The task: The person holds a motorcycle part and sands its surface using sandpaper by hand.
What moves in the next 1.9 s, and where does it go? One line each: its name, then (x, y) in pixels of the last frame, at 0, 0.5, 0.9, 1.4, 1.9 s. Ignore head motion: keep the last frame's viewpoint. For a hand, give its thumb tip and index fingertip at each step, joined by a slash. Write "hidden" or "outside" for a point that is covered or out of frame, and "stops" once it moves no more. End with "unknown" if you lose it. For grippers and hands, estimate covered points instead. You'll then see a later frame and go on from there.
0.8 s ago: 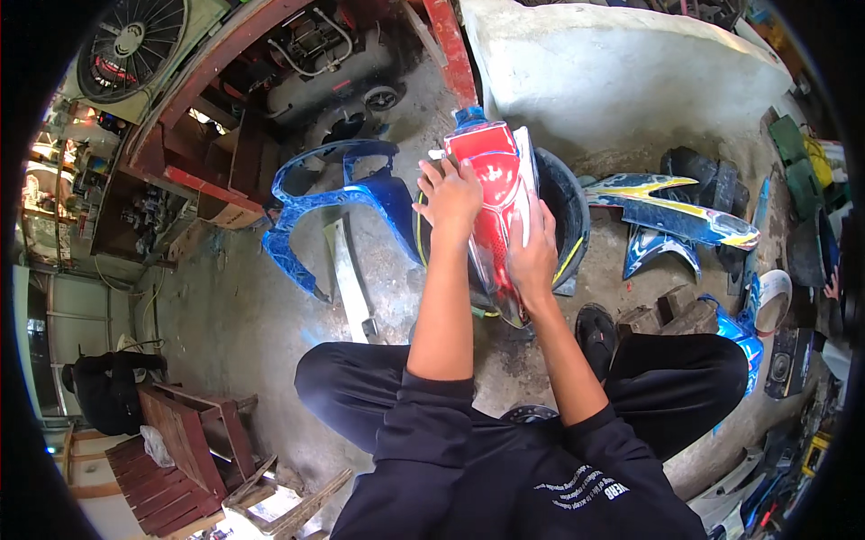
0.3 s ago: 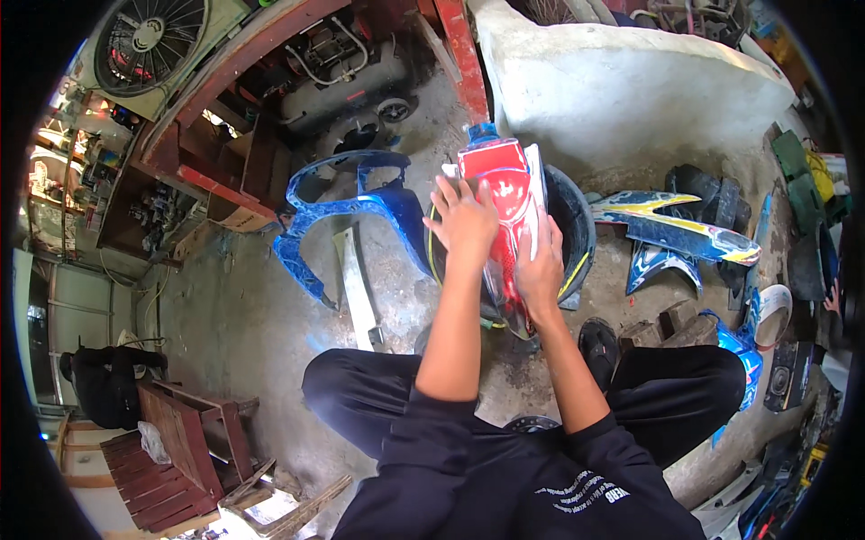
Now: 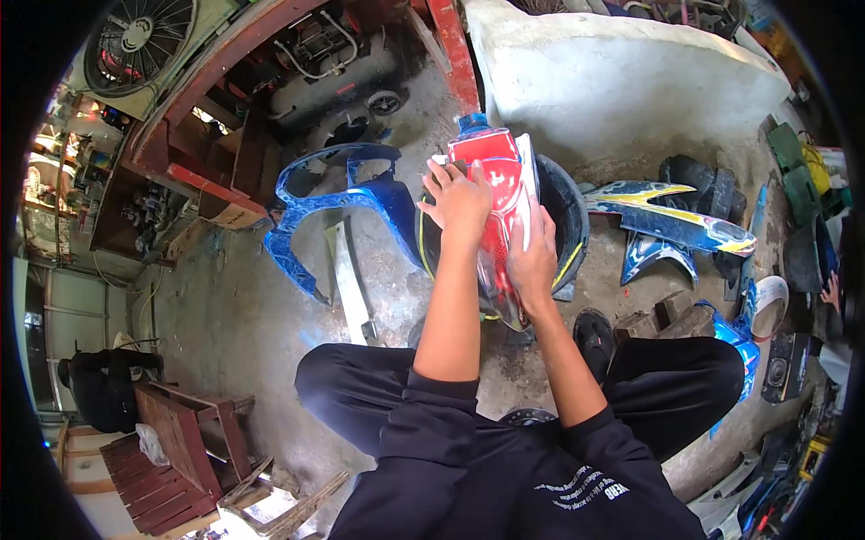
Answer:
small piece of sandpaper: (458, 173) (480, 189) stops
left hand: (480, 168)/(448, 169) (493, 187)/(458, 182) stops

